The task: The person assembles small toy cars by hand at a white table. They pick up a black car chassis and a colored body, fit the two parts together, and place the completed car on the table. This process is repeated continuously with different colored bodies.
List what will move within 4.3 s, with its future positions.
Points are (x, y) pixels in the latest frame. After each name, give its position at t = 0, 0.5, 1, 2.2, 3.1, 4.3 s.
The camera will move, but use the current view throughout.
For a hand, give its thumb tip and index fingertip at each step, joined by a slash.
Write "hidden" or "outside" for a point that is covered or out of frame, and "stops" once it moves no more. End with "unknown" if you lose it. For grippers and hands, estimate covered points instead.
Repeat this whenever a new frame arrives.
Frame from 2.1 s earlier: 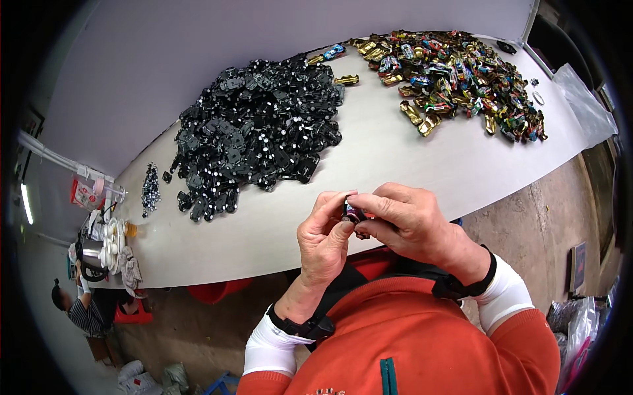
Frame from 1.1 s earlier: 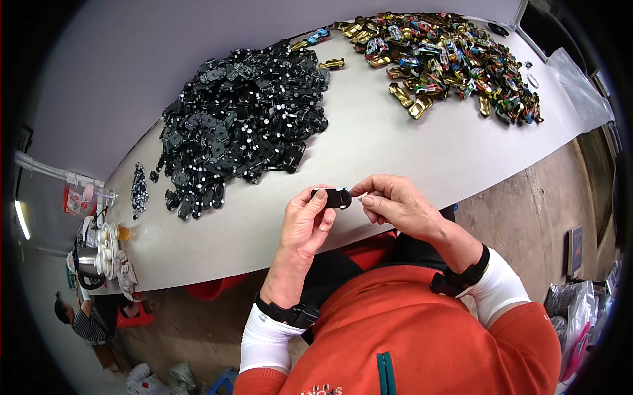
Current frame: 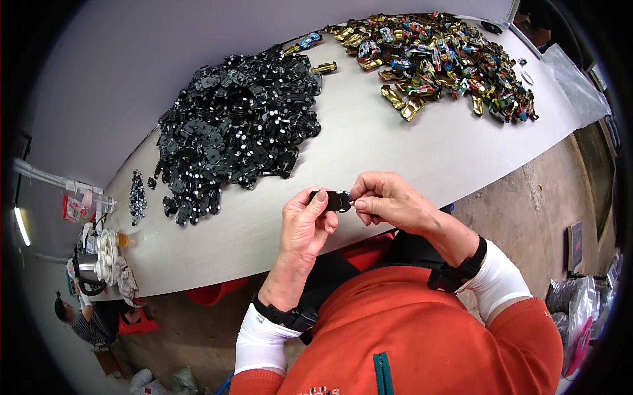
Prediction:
purple toy car with black chassis: (331, 201) (330, 197) (329, 182) (341, 220) hidden hidden
green and red car body with gold inside: (412, 109) (412, 109) (412, 109) (412, 109) (406, 110) (362, 135)
left hand: (320, 190)/(328, 192) (326, 189)/(329, 191) (329, 179)/(327, 178) (346, 224)/(350, 215) (359, 274)/(357, 259) (337, 201)/(334, 174)
right hand: (356, 201)/(355, 204) (355, 196)/(354, 200) (350, 199)/(350, 205) (356, 212)/(354, 219) (416, 127)/(416, 119) (347, 183)/(351, 187)

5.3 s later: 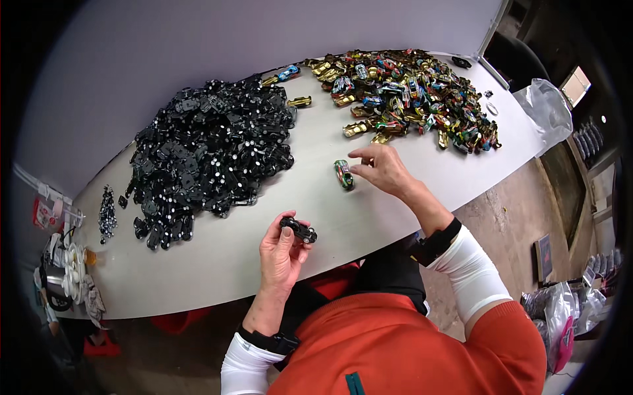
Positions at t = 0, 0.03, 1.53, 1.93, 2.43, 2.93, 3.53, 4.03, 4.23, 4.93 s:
black car chassis: (299, 230) (298, 230) (306, 239) (314, 243) (297, 230) (297, 231) (300, 230) (302, 220) (293, 220) (309, 251)
green and red car body with gold inside: (343, 175) (343, 174) (280, 245) (289, 250) (293, 226) (300, 226) (308, 226) (302, 220) (300, 217) (312, 247)
small metal hand tool: hidden hidden hidden hidden (327, 208) (318, 236) (319, 228) (321, 223) (327, 228) (323, 244)
left hand: (289, 227)/(294, 213) (290, 228)/(295, 213) (312, 249)/(304, 226) (321, 251)/(314, 225) (290, 227)/(291, 222) (290, 224)/(292, 223) (297, 224)/(294, 221) (299, 215)/(298, 215) (291, 216)/(296, 214) (310, 249)/(318, 244)
right hand: (348, 176)/(352, 169) (346, 172)/(356, 166) (319, 248)/(305, 227) (325, 254)/(314, 234) (329, 216)/(329, 213) (322, 234)/(318, 235) (322, 227)/(319, 230) (322, 223)/(318, 223) (330, 222)/(323, 222) (324, 243)/(322, 245)

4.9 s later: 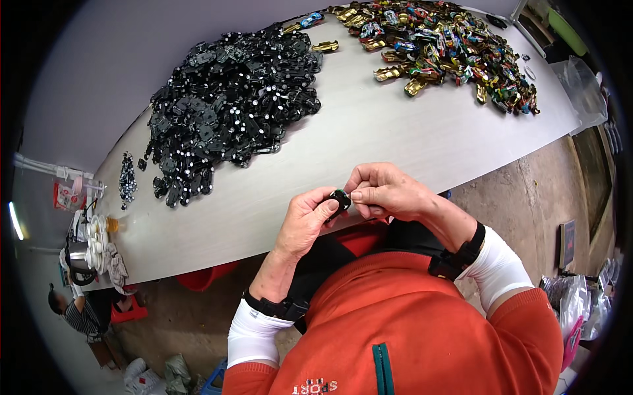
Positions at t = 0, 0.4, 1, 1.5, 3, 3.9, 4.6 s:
black car chassis: (336, 202) (336, 204) (338, 199) (360, 262) hidden hidden hidden
black car chassis: hidden hidden hidden hidden (290, 164) (324, 175) (330, 175)
green car body with gold inside: (414, 87) (414, 87) (414, 87) (414, 87) hidden (360, 154) (355, 165)
left hand: (337, 200)/(346, 196) (337, 203)/(346, 198) (338, 193)/(348, 194) (359, 258)/(360, 253) (276, 161)/(290, 138) (316, 178)/(317, 156) (327, 181)/(323, 154)
right hand: (352, 194)/(350, 196) (351, 198)/(351, 199) (356, 186)/(355, 191) (394, 173)/(392, 180) (389, 122)/(394, 122) (365, 160)/(365, 152) (355, 178)/(357, 166)

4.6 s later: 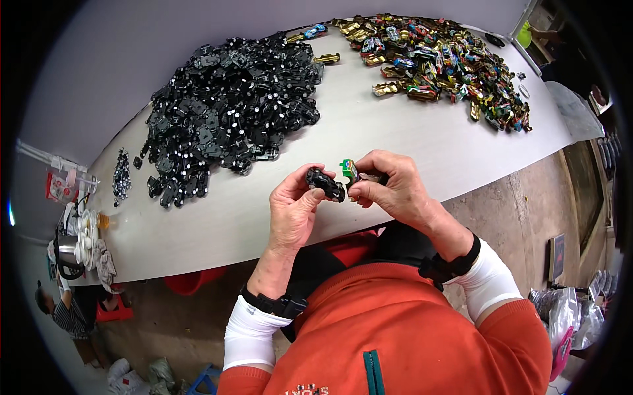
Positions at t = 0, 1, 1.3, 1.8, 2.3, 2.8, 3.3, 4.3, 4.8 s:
black car chassis: (325, 185) (339, 194) (344, 198) (318, 191) (326, 196) (324, 186) (325, 175) (335, 204) (335, 203)
green car body with gold inside: (351, 176) (337, 186) (343, 189) (323, 184) (336, 190) (331, 179) (326, 166) (342, 196) (344, 197)
left hand: (322, 191)/(320, 164) (342, 204)/(336, 178) (347, 204)/(345, 180) (313, 182)/(313, 178) (324, 187)/(322, 183) (325, 178)/(320, 179) (323, 176)/(323, 170) (334, 204)/(342, 195) (335, 202)/(342, 195)
right hand: (350, 189)/(352, 177) (351, 210)/(341, 184) (355, 210)/(351, 181) (359, 192)/(348, 192) (353, 197)/(348, 200) (354, 189)/(347, 191) (356, 190)/(347, 188) (355, 201)/(350, 201) (357, 194)/(352, 198)

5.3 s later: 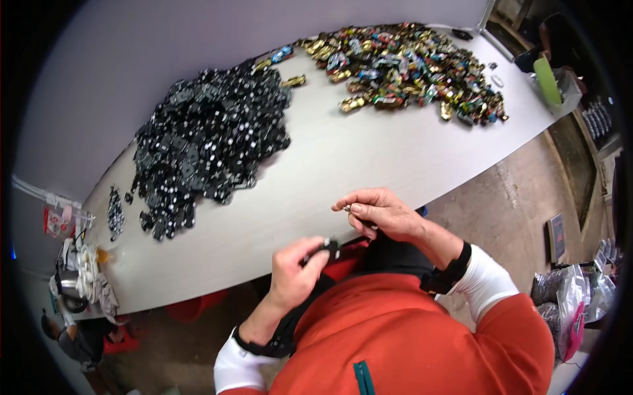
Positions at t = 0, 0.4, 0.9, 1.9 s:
red and green car body with gold inside: (388, 103) (383, 103) (378, 103) (360, 119)
black car chassis: hidden hidden (221, 202) (296, 198)
left hand: (325, 258)/(327, 246) (337, 256)/(331, 240) (230, 213)/(222, 204) (272, 201)/(276, 201)
right hand: (354, 201)/(342, 205) (394, 113)/(393, 106) (392, 104)/(388, 98) (308, 196)/(307, 194)

